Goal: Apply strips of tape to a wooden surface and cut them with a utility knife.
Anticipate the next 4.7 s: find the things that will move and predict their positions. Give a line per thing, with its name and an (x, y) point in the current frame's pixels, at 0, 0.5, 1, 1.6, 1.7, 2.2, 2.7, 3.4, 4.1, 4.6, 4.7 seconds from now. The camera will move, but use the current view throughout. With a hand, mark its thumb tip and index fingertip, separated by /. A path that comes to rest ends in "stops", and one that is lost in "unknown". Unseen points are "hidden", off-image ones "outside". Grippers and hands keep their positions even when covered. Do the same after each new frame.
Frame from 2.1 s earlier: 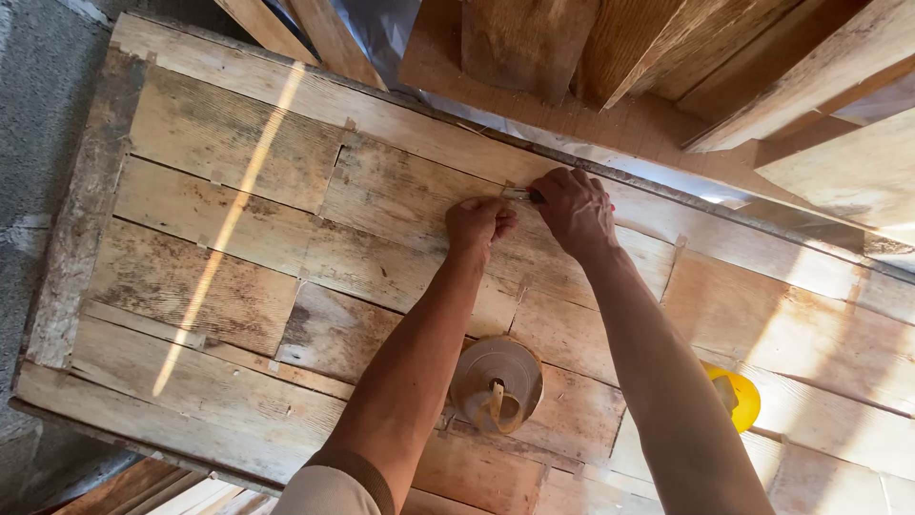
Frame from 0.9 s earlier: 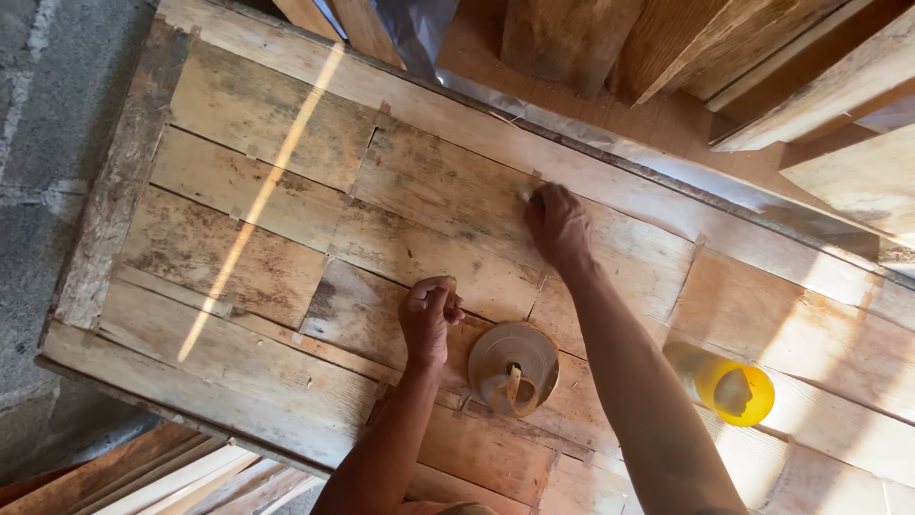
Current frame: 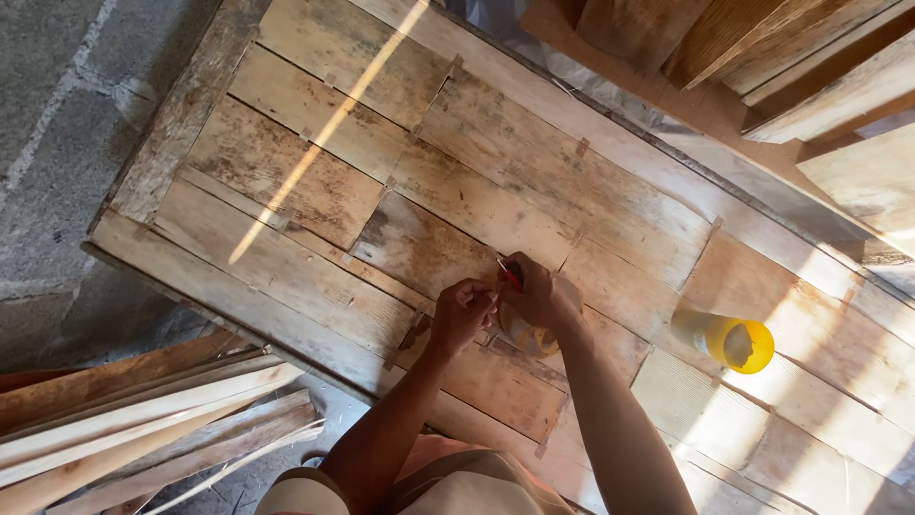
red utility knife: (510, 275) (498, 311) (574, 296) (584, 305) (605, 316) (646, 329) (533, 330) (499, 387) (508, 392) (504, 378) (494, 377)
brown tape roll: (540, 315) (540, 315) (545, 318) (570, 333) (589, 350) (618, 365) (615, 374) stops
strip of brown tape: (489, 295) (474, 327) (452, 333) (449, 348) (451, 349) (476, 338) (421, 347) (454, 389) (485, 409) (481, 392) (471, 388)
left hand: (493, 293)/(494, 296) (476, 330)/(474, 331) (457, 336)/(453, 341) (451, 353)/(448, 355) (454, 354)/(451, 356) (478, 334)/(477, 336) (422, 350)/(423, 350) (459, 390)/(459, 390) (483, 407)/(483, 408) (481, 391)/(479, 392) (470, 389)/(469, 390)
right hand: (500, 287)/(503, 270) (490, 320)/(495, 306) (555, 315)/(580, 279) (576, 336)/(607, 285) (593, 357)/(624, 298) (631, 345)/(650, 317) (530, 340)/(535, 327) (489, 392)/(492, 371) (494, 411)/(500, 387) (488, 391)/(499, 372) (478, 388)/(489, 371)

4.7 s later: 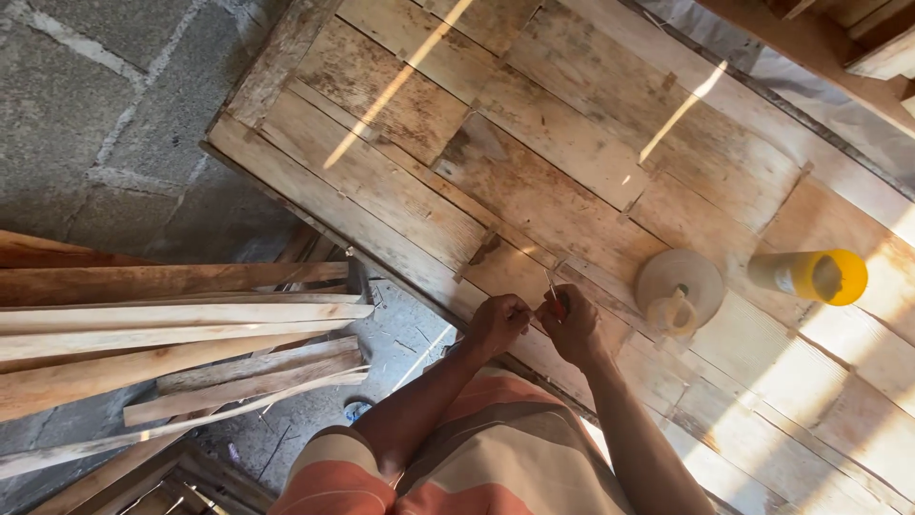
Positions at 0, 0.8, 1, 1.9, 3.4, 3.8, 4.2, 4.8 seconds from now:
red utility knife: (558, 302) (570, 319) (575, 324) (654, 358) (626, 299) (620, 293) (682, 334) (850, 400)
brown tape roll: (678, 292) (678, 292) (678, 292) (678, 292) (653, 284) (651, 281) (715, 330) (871, 402)
strip of brown tape: (532, 313) (541, 320) (544, 325) (497, 306) (495, 347) (496, 341) (504, 347) (557, 363)
left hand: (530, 315)/(528, 318) (541, 326)/(533, 328) (544, 330)/(536, 333) (503, 304)/(492, 314) (499, 345)/(495, 352) (499, 344)/(494, 349) (507, 347)/(501, 350) (560, 370)/(553, 368)
right hand: (540, 311)/(552, 297) (553, 324)/(566, 316) (556, 328)/(571, 321) (627, 355)/(651, 353) (607, 313)/(659, 258) (608, 294)/(648, 260) (671, 334)/(700, 325) (808, 397)/(870, 388)

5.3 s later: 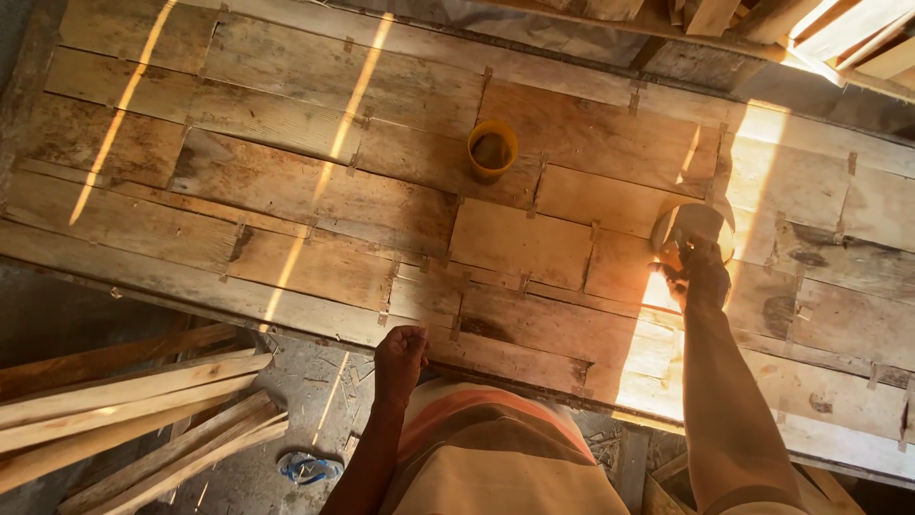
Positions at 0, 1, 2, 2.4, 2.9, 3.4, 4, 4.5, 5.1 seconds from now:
red utility knife: (683, 253) (505, 158) (791, 218) (872, 250) (850, 245) (854, 253) (689, 360) (562, 382) (582, 375)
yellow plastic bottle: (492, 150) (482, 153) (738, 214) (818, 246) (807, 238) stops
strip of brown tape: (425, 328) (404, 308) (421, 310) (442, 318) (451, 327) (447, 341) (460, 358) (527, 381) (561, 384)
left hand: (424, 332)/(425, 335) (405, 312)/(405, 314) (423, 316)/(422, 318) (444, 326)/(441, 327) (451, 334)/(449, 335) (447, 347)/(446, 350) (462, 364)/(461, 365) (524, 390)/(524, 390) (566, 379)/(553, 376)
right hand: (679, 243)/(690, 234) (471, 183)/(518, 118) (735, 223)/(799, 221) (818, 253)/(876, 256) (805, 248)/(858, 250) (805, 253)/(910, 246) (694, 354)/(684, 345) (543, 386)/(544, 378) (575, 387)/(588, 377)

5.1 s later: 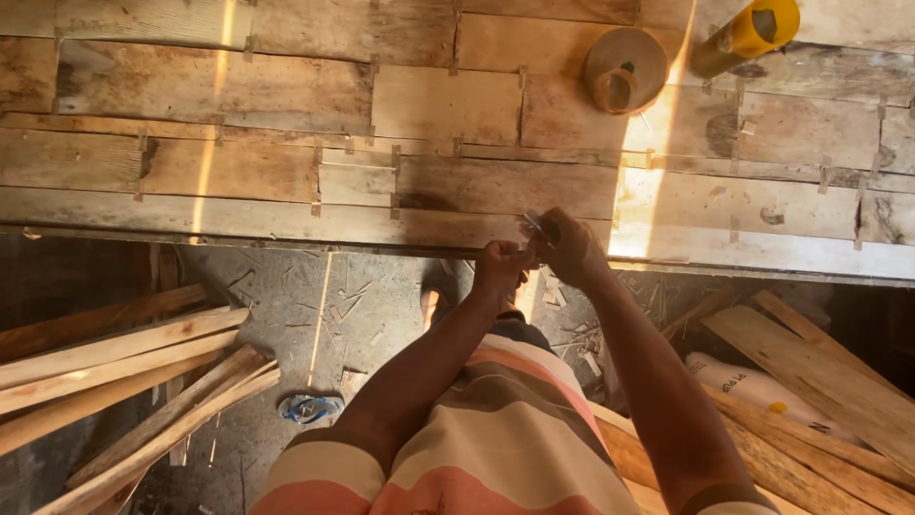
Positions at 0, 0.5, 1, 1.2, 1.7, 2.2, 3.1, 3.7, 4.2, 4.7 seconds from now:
red utility knife: (539, 229) (557, 205) (552, 210) (552, 210) (549, 211) (561, 191) (566, 212) (576, 201) (555, 178) (437, 137)
strip of brown tape: (525, 249) (543, 235) (547, 235) (547, 233) (547, 232) (551, 232) (540, 232) hidden hidden hidden
left hand: (531, 248)/(519, 249) (541, 236)/(538, 247) (549, 239)/(546, 251) (551, 238)/(545, 250) (552, 233)/(547, 250) (552, 238)/(543, 256) (513, 213)/(531, 241) (338, 303)/(376, 308) (304, 265)/(324, 272) (283, 250)/(312, 265)
right hand: (534, 242)/(546, 230) (551, 222)/(560, 209) (545, 224)/(557, 208) (544, 224)/(558, 209) (547, 222)/(556, 206) (555, 215)/(563, 193) (549, 234)/(567, 207) (548, 216)/(574, 192) (557, 175)/(539, 177) (429, 136)/(429, 134)

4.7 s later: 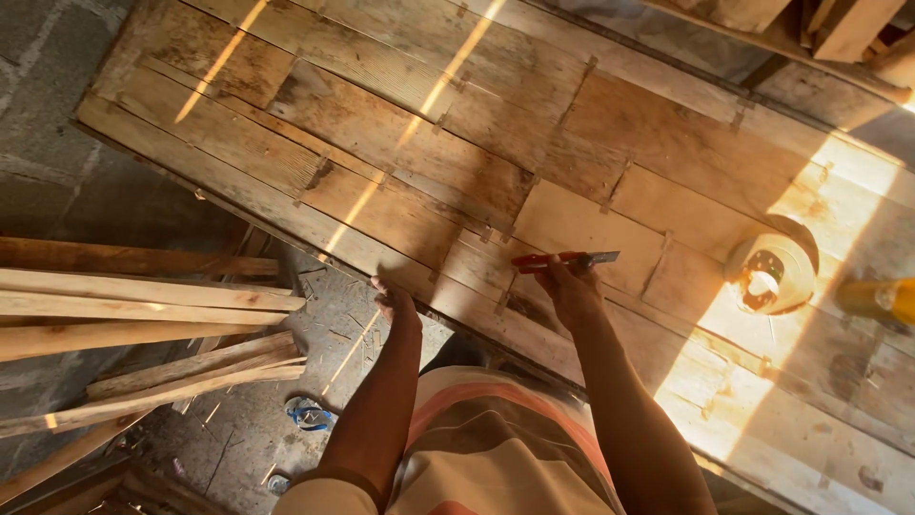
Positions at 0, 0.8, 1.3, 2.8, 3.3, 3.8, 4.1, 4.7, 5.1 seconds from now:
red utility knife: (563, 260) (464, 159) (464, 144) (457, 141) (528, 92) (513, 110) (543, 72) (523, 99) (484, 215)
left hand: (375, 276)/(385, 293) (374, 234)/(342, 251) (349, 227)/(333, 242) (382, 217)/(345, 190) (382, 217)/(346, 190) (383, 214)/(346, 188) (381, 210)/(343, 183) (372, 213)/(331, 190) (326, 171)/(286, 144)
right hand: (557, 257)/(557, 254) (448, 166)/(460, 159) (452, 152)/(461, 145) (449, 142)/(450, 147) (515, 99)/(524, 92) (504, 117)/(510, 107) (531, 82)/(543, 72) (498, 117)/(503, 108) (473, 234)/(476, 226)

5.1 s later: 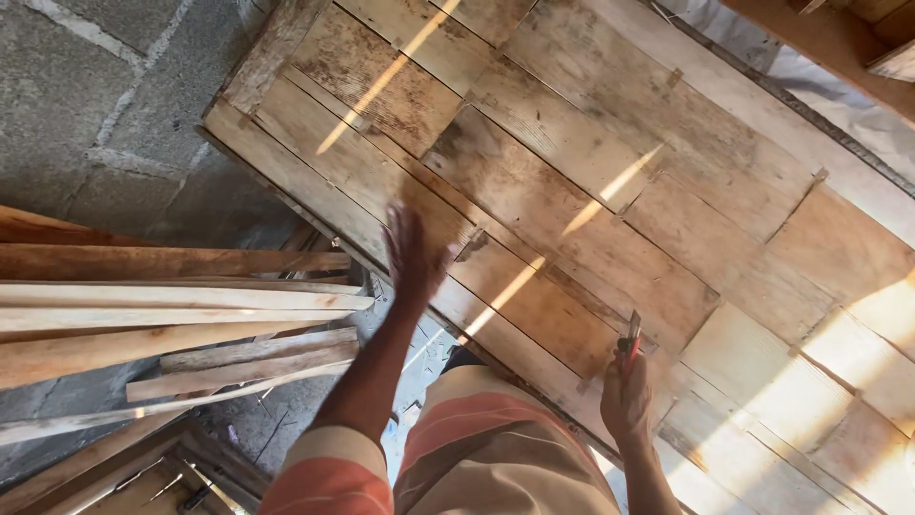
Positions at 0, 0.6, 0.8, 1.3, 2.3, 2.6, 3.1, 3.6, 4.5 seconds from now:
red utility knife: (632, 343) (635, 336) (638, 335) (642, 346) (693, 390) (708, 413) (728, 459) (722, 463) (709, 458)
left hand: (454, 247)/(414, 207) (404, 316)/(432, 272) (418, 246)/(402, 192) (449, 331)/(463, 292) (432, 344)/(439, 310) (504, 325)/(497, 263) (579, 239)/(549, 185) (653, 325)/(658, 256) (681, 366)/(711, 310)
right hand: (616, 363)/(619, 351) (618, 357)/(624, 349) (620, 359)/(626, 353) (625, 367)/(630, 360) (663, 407)/(667, 399) (686, 423)/(699, 414) (706, 472)/(728, 472) (701, 473)/(717, 474) (695, 466)/(705, 462)

